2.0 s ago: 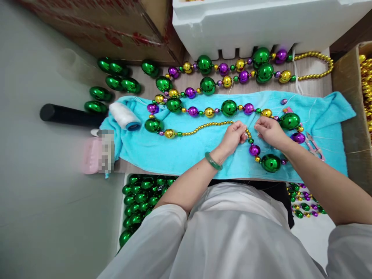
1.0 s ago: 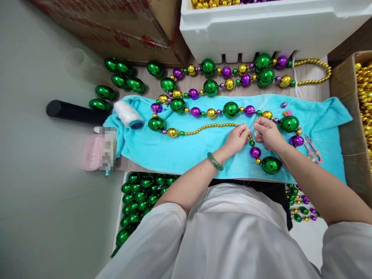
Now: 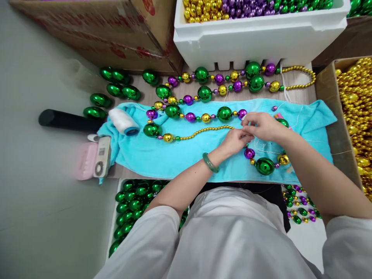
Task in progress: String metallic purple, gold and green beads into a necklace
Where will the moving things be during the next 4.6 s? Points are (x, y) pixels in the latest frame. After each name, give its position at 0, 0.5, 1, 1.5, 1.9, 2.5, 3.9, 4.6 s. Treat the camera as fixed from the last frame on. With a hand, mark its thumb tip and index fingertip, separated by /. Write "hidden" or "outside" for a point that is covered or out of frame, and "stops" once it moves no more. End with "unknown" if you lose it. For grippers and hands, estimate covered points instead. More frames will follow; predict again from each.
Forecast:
left hand: (252, 138)/(252, 142) (249, 135)/(252, 138) (243, 131)/(245, 131) (245, 142)/(251, 141) (242, 145)/(252, 142) (239, 146)/(241, 145) (234, 118)/(238, 129) (227, 118)/(232, 126)
right hand: (245, 128)/(244, 130) (253, 131)/(250, 133) (261, 157)/(260, 162) (260, 137)/(257, 140) (246, 136)/(246, 136) (264, 123)/(263, 129) (264, 115)/(264, 120) (267, 116)/(266, 122)

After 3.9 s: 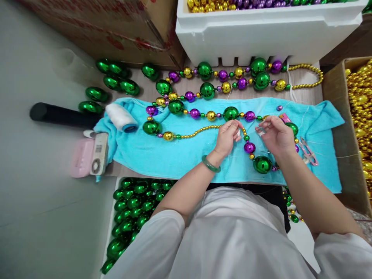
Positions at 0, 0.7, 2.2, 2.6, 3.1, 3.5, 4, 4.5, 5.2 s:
pink thread snips: (308, 152) (308, 152) (308, 152) (308, 152) (308, 152) (308, 152) (312, 150) (341, 143) (259, 144)
left hand: (239, 118)/(242, 129) (231, 117)/(236, 126) (244, 135)/(243, 143) (242, 126)/(247, 131) (260, 113)/(267, 106) (255, 137)/(258, 137) (252, 140)/(251, 142) (251, 138)/(250, 140) (251, 136)/(252, 137)
right hand: (271, 115)/(270, 121) (273, 116)/(272, 123) (259, 124)/(262, 129) (265, 115)/(265, 121) (258, 113)/(259, 118) (268, 104)/(270, 113) (312, 140)/(314, 140) (331, 143)/(339, 143) (253, 145)/(249, 143)

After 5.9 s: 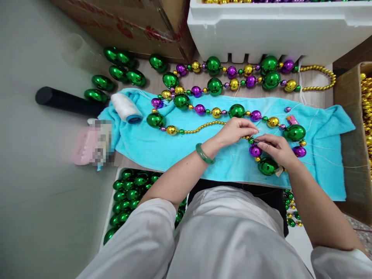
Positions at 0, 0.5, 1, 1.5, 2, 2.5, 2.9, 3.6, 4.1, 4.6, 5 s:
pink thread snips: (263, 143) (265, 144) (334, 152) (326, 155) (331, 155) (307, 147) (258, 137) (252, 141) stops
left hand: (258, 132)/(258, 133) (256, 130)/(257, 132) (216, 127)/(217, 122) (207, 118)/(207, 110) (210, 138)/(209, 139) (237, 146)/(238, 147) (240, 140)/(240, 139) (244, 132)/(243, 133) stops
right hand: (256, 144)/(253, 142) (254, 149)/(258, 148) (323, 155)/(327, 157) (317, 155)/(320, 156) (321, 153)/(324, 151) (293, 145)/(295, 141) (251, 142)/(249, 137) (246, 143)/(245, 143) stops

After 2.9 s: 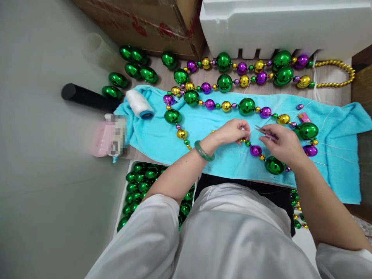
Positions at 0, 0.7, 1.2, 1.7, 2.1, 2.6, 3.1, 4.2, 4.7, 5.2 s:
pink thread snips: (269, 134) (262, 138) (261, 138) (262, 138) (263, 138) (264, 137) (362, 149) (341, 156) stops
red and orange lighter: (305, 119) (305, 119) (305, 119) (305, 119) (305, 119) (305, 119) (305, 119) (334, 98) (260, 131) (266, 131)
left hand: (249, 137)/(249, 136) (253, 129)/(252, 130) (254, 129)/(254, 130) (255, 128)/(254, 129) (256, 128)/(255, 128) (257, 127)/(256, 128) (242, 128)/(249, 124) (244, 138)/(243, 137) (243, 142)/(243, 140) (241, 143)/(243, 141)
right hand: (260, 139)/(259, 134) (255, 140)/(254, 140) (255, 139)/(253, 140) (255, 140)/(252, 140) (256, 140)/(255, 140) (256, 140)/(254, 140) (347, 145)/(353, 142) (324, 105)/(330, 97) (255, 136)/(259, 137) (267, 119)/(260, 138)

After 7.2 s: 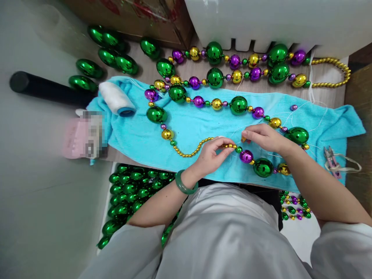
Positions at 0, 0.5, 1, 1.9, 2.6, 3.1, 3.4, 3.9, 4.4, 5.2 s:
red and orange lighter: (246, 137) (245, 138) (244, 133) (245, 133) (246, 133) (246, 133) (246, 134) (246, 133) (248, 132) (302, 127)
left hand: (234, 149)/(235, 147) (235, 148)/(235, 146) (236, 142)/(235, 140) (237, 140)/(236, 139) (238, 140)/(237, 140) (238, 140)/(237, 140) (239, 140)/(237, 140) (239, 141)/(238, 141) (240, 141)/(238, 141) (235, 144)/(236, 142)
right hand: (240, 134)/(241, 144) (238, 134)/(242, 144) (241, 128)/(242, 140) (241, 128)/(246, 139) (241, 128)/(248, 139) (242, 128)/(248, 139) (242, 129)/(249, 139) (239, 130)/(247, 139) (243, 128)/(247, 138) (297, 132)/(297, 127)

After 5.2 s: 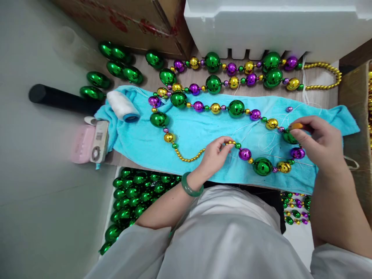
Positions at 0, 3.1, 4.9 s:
green, purple and gold bead necklace: (236, 110) outside (345, 226)
red and orange lighter: (298, 127) (328, 137) (328, 137)
left hand: (234, 145)/(235, 143) (358, 267)/(345, 247) (283, 194)/(293, 180)

